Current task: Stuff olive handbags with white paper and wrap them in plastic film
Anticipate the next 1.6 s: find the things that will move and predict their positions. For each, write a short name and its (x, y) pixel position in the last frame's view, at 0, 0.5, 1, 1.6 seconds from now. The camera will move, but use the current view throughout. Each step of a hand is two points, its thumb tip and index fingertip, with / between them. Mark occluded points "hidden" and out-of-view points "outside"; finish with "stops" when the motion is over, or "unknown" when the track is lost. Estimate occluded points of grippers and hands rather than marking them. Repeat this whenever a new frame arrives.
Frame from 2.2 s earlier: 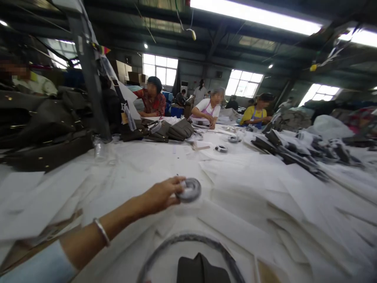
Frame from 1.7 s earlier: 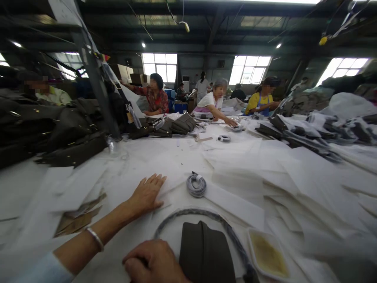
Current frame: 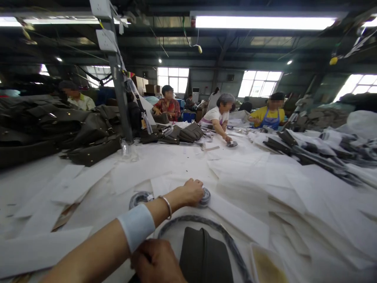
olive handbag: (197, 263) (187, 259) (183, 273) outside
coiled strap in plastic film: (203, 197) (216, 179) (234, 155) (234, 155)
coiled strap in plastic film: (141, 200) (141, 200) (141, 207) (161, 204)
left hand: (196, 199)/(199, 198) (210, 177)/(208, 172) (147, 217)/(141, 210) (154, 200)/(158, 195)

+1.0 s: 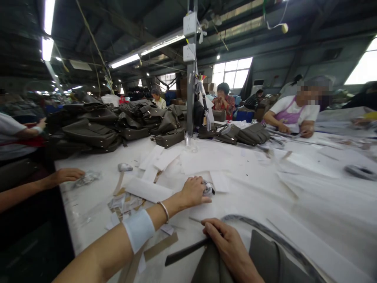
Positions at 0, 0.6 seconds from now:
olive handbag: (256, 266) (260, 280)
coiled strap in plastic film: (207, 189) (225, 194)
left hand: (211, 199)/(205, 192) (217, 188)/(220, 186)

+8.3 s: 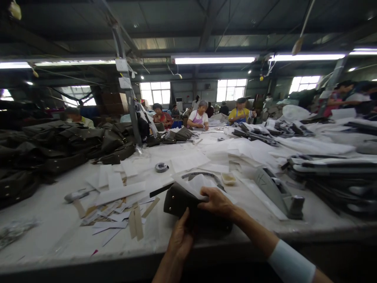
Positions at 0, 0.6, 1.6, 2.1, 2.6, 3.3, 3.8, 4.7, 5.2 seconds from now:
olive handbag: (194, 208) (198, 178) (190, 203) (190, 201) (191, 203) (192, 204) stops
white wrapping paper sheet: (197, 185) (228, 169) (192, 194) (190, 199) (190, 199) (188, 193) stops
left hand: (191, 209)/(191, 206) (191, 183)/(194, 179) (190, 219)/(196, 211) (190, 225)/(193, 219) (191, 206)/(192, 210) (197, 199)/(192, 204) (193, 207)/(192, 208) (190, 205)/(192, 208) (190, 211)/(191, 205)
right hand: (201, 205)/(202, 201) (228, 174)/(231, 173) (200, 210)/(189, 206) (191, 218)/(187, 208) (191, 219)/(189, 195) (195, 203)/(192, 206) (194, 204)/(192, 206) (194, 206)/(191, 206) (192, 209)/(192, 210)

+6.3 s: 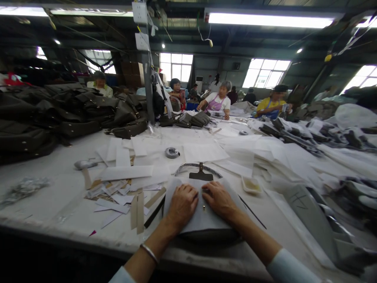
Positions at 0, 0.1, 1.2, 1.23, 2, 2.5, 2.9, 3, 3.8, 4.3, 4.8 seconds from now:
white wrapping paper sheet: (201, 211) (203, 211) (205, 211) (204, 211) (206, 211) (207, 216) (208, 220) (208, 220) (214, 219) stops
left hand: (197, 198)/(199, 194) (199, 197)/(201, 190) (201, 188)/(195, 192) (201, 188)/(195, 192) (195, 187)/(194, 185) (193, 193)/(202, 198) (203, 199)/(211, 206) (204, 201)/(212, 209) (213, 239)/(212, 219) (215, 240)/(212, 222) (212, 236)/(209, 224)
right hand: (206, 194)/(203, 191) (205, 195)/(202, 189) (207, 188)/(213, 195) (208, 188)/(213, 194) (214, 181)/(209, 182) (207, 189)/(212, 192) (206, 191)/(212, 192) (205, 191)/(211, 192) (210, 194)/(210, 195) (208, 214)/(203, 214) (208, 212)/(205, 216)

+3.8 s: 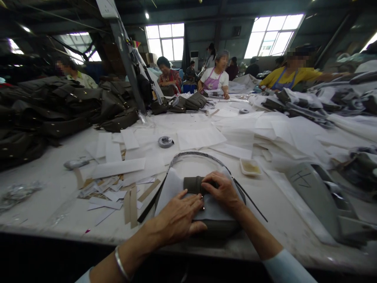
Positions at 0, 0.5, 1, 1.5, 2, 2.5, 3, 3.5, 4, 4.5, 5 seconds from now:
olive handbag: (199, 206) (200, 207) (200, 205) (201, 205) (202, 205) (199, 206) (202, 209) (201, 208) (201, 210) stops
white wrapping paper sheet: (207, 208) (208, 211) (207, 210) (205, 209) (203, 206) (196, 208) (202, 214) (199, 213) (203, 217) stops
left hand: (206, 228)/(206, 208) (208, 228)/(206, 210) (206, 224)/(203, 212) (204, 224)/(201, 219) (205, 219)/(203, 196) (201, 224)/(202, 195) (206, 230)/(204, 187) (207, 235)/(203, 188) (206, 239)/(206, 213) (207, 243)/(207, 219) (208, 241)/(204, 218)
right hand: (203, 182)/(203, 184) (201, 203)/(196, 204) (201, 201)/(199, 205) (201, 205)/(196, 207) (202, 202)/(199, 202) (202, 211)/(197, 202) (202, 207)/(202, 202) (203, 204)/(203, 204) (206, 209)/(201, 207) (204, 208)/(199, 207) (204, 205)/(203, 211)

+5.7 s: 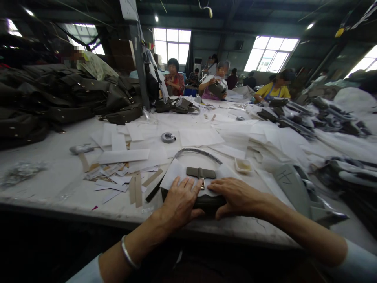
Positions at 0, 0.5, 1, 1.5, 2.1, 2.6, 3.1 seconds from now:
olive handbag: (199, 190) (200, 183) (200, 180) (198, 181) stops
white wrapping paper sheet: (200, 187) (200, 183) (200, 182) (196, 181) stops
left hand: (203, 212)/(202, 182) (196, 190)/(199, 182) (183, 191)/(196, 183) (195, 193)/(202, 185) (200, 196)/(208, 186) (203, 195)/(207, 186) (204, 192)/(208, 185)
right hand: (218, 217)/(211, 194) (219, 190)/(207, 184) (209, 200)/(202, 184) (198, 207)/(199, 176) (221, 195)/(210, 185) (227, 149)/(225, 151) (227, 150)/(227, 147)

